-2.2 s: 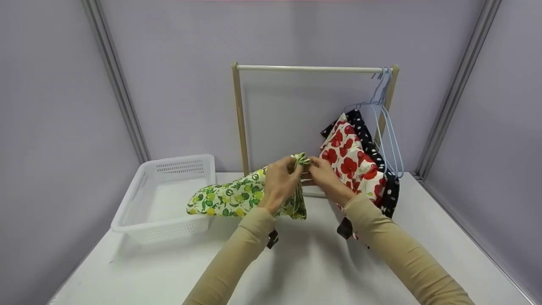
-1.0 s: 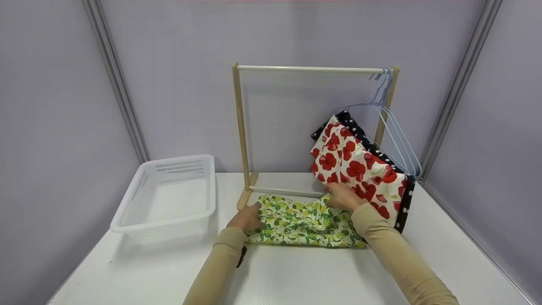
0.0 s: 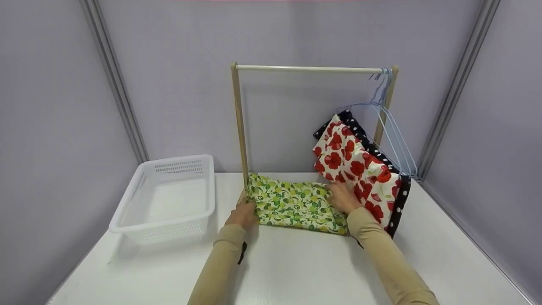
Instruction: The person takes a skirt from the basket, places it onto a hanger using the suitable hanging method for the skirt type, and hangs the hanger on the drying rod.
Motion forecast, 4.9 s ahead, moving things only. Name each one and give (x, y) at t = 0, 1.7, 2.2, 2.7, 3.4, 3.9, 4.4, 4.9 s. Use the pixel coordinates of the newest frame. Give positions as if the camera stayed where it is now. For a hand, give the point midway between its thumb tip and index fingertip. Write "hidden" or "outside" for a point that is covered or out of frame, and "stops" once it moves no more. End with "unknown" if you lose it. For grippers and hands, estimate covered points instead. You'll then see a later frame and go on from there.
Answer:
green and yellow lemon-print skirt: (296, 206) (289, 208) (294, 218) (289, 212) (302, 228) (306, 233) stops
right hand: (326, 190) (318, 228) (329, 219) unknown

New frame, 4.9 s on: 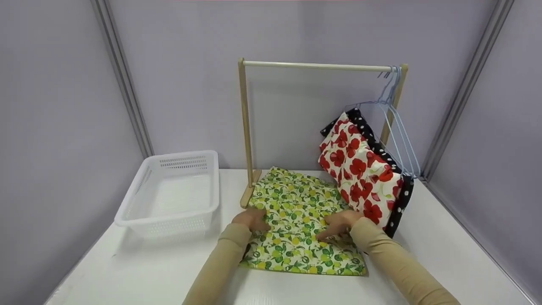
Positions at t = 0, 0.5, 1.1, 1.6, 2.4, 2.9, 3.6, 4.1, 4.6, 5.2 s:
left hand: (267, 219) (276, 228) (279, 234) (285, 238) stops
right hand: (320, 230) (320, 222) (317, 223) (316, 223) (316, 227) (319, 230) (328, 216) (351, 167) (395, 137) (407, 134)

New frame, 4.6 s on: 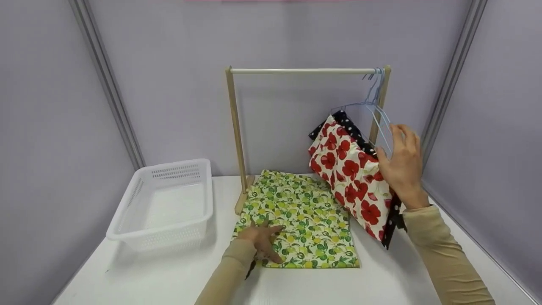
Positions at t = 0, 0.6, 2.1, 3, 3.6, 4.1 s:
light blue wire hanger: (384, 129) (386, 129) (396, 158) (402, 163) (409, 157) (394, 155)
right hand: (382, 136) (394, 133) (401, 161) (411, 155) (423, 158) (414, 156)

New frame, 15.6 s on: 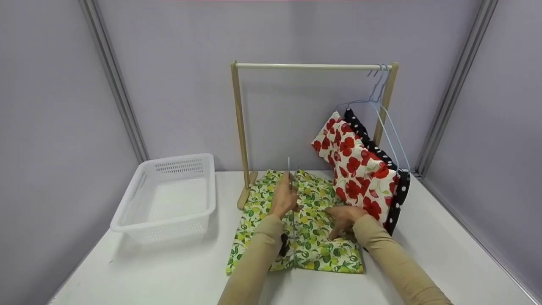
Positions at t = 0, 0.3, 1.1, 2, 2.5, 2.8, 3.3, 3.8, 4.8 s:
green and yellow lemon-print skirt: (298, 224) (297, 222) (293, 209) (296, 186) (302, 182) (306, 175) (318, 163) (328, 157) (336, 152)
light blue wire hanger: (293, 210) (294, 209) (292, 184) (311, 152) (319, 148) (321, 143) (336, 129) (347, 121) (361, 115)
left hand: (295, 183) (295, 184) (293, 159) (298, 186) (311, 208) (312, 211) (311, 224) (318, 216) (332, 214)
right hand: (324, 225) (321, 224) (292, 219) (309, 189) (316, 182) (319, 179) (330, 165) (342, 158) (356, 152)

